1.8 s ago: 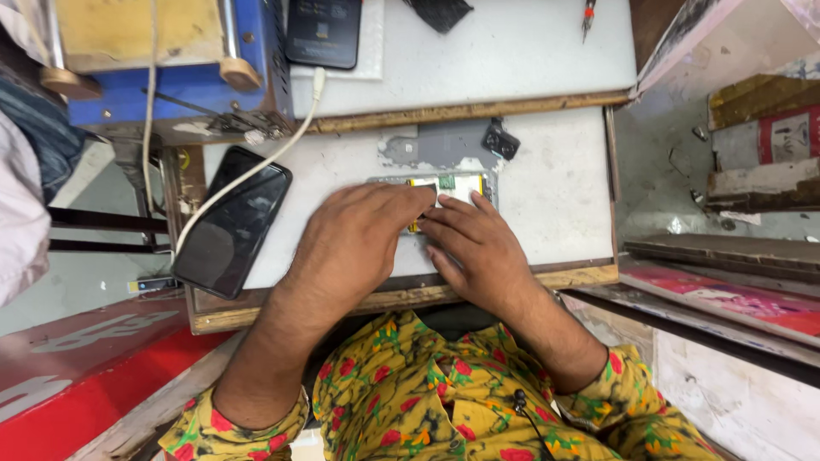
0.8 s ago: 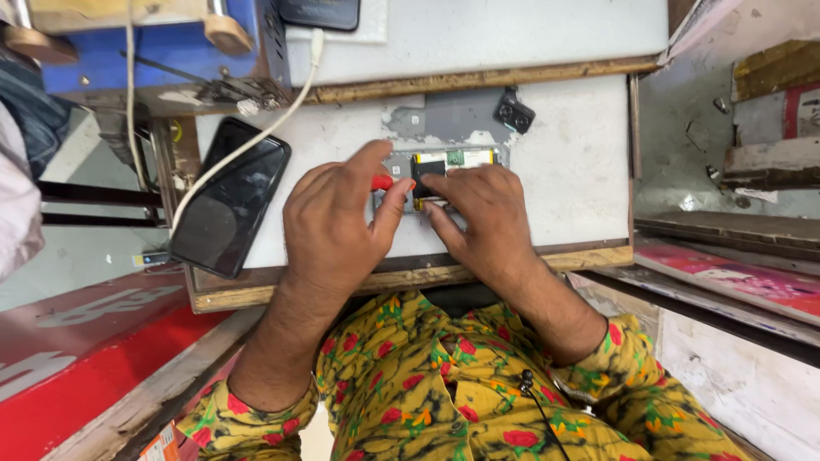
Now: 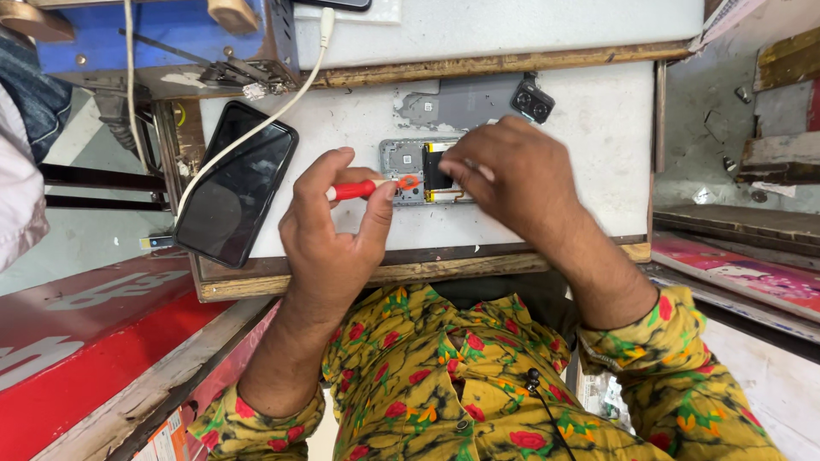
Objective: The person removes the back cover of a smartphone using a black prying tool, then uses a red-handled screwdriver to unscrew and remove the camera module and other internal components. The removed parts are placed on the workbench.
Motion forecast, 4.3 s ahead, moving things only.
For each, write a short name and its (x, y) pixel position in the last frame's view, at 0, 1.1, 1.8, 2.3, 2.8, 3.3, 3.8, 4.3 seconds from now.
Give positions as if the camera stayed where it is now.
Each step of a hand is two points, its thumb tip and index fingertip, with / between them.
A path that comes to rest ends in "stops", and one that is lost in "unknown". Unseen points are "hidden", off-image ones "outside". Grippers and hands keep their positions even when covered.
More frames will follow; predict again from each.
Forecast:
red-handled screwdriver: (365, 190) hidden hidden hidden hidden hidden (405, 196) hidden
left hand: (395, 187)/(352, 154) (417, 214)/(435, 189) (426, 219)/(448, 197) (430, 205)/(432, 177) (432, 205)/(436, 179) (437, 201)/(431, 187) (434, 186)/(406, 164) (426, 206)/(423, 179)
right hand: (446, 170)/(455, 160) (436, 258)/(424, 229) (450, 263)/(441, 240) (454, 242)/(442, 223) (446, 215)/(443, 197) stops

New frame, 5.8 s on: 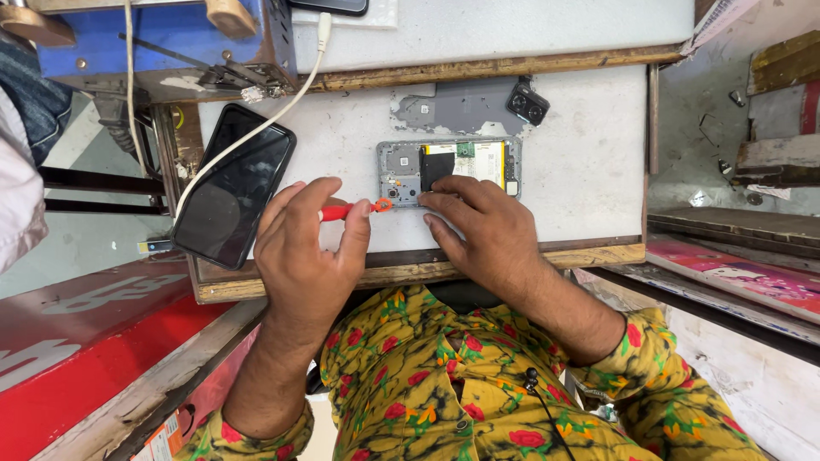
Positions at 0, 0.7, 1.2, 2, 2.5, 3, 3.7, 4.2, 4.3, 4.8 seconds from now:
red-handled screwdriver: (346, 211) (343, 213) (358, 206) (381, 195) (371, 195) (379, 202) (391, 213) (355, 210) stops
left hand: (368, 203)/(338, 183) (358, 207)/(331, 186) (375, 220)/(379, 188) (385, 205)/(380, 178) (379, 212)/(373, 179) (383, 202)/(368, 174) (416, 210)/(385, 189) (372, 207)/(350, 185) (373, 208)/(352, 184) (381, 202)/(358, 176)
right hand: (431, 220)/(425, 200) (481, 127)/(478, 109) (436, 218)/(419, 199) (437, 211)/(427, 196) (438, 208)/(426, 194) (437, 209)/(426, 195) (439, 212)/(443, 201) (501, 122)/(497, 105) (497, 136)/(489, 119) (493, 159)/(483, 144)

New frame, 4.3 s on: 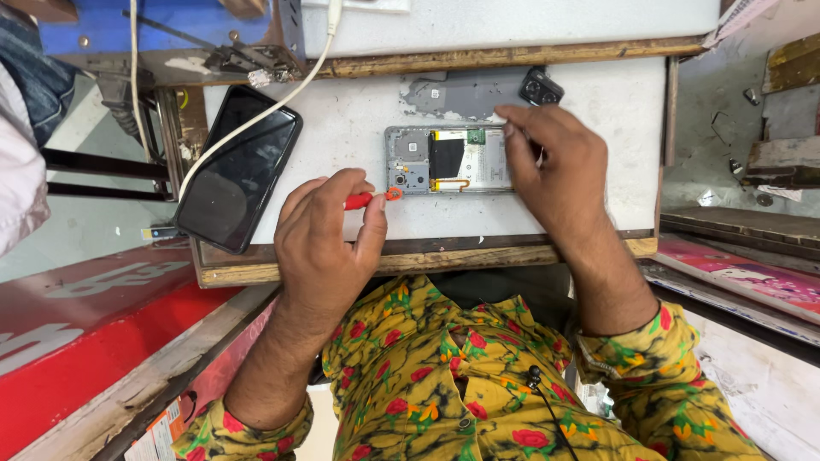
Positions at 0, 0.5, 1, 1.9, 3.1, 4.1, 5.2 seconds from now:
left hand: (380, 197)/(359, 171) (387, 191)/(366, 163) (402, 206)/(409, 180) (411, 209)/(408, 190) (410, 205)/(401, 181) (408, 187)/(373, 167) (395, 194)/(370, 171)
right hand: (508, 127)/(500, 109) (503, 151)/(493, 135) (505, 149)/(495, 133) (508, 148)/(500, 135) (504, 153)/(496, 139) (470, 188)/(469, 173) (471, 180)/(468, 169)

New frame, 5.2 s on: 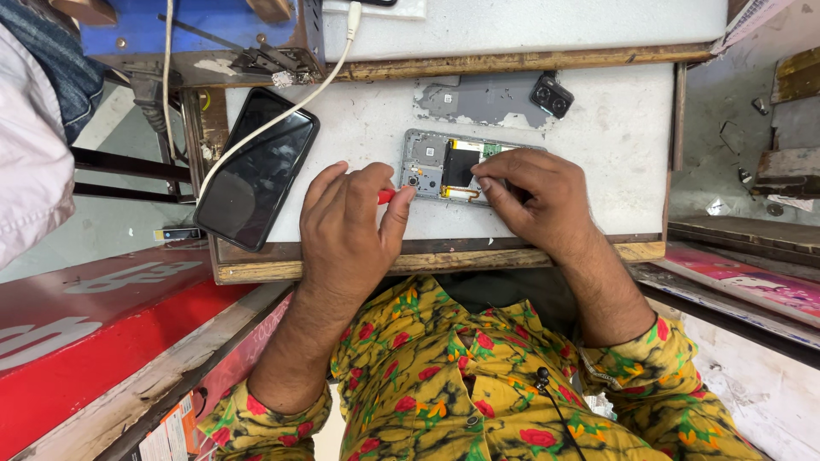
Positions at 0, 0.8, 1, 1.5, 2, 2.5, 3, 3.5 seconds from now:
red-handled screwdriver: (386, 196) (390, 199) (389, 199) (398, 198) (407, 198) (416, 197) (388, 197) (390, 197)
left hand: (409, 192)/(386, 169) (411, 193)/(391, 174) (412, 193)/(392, 174) (421, 208)/(418, 183) (418, 209)/(420, 180) (415, 202)/(414, 173) (409, 193)/(388, 169) (410, 193)/(392, 168)

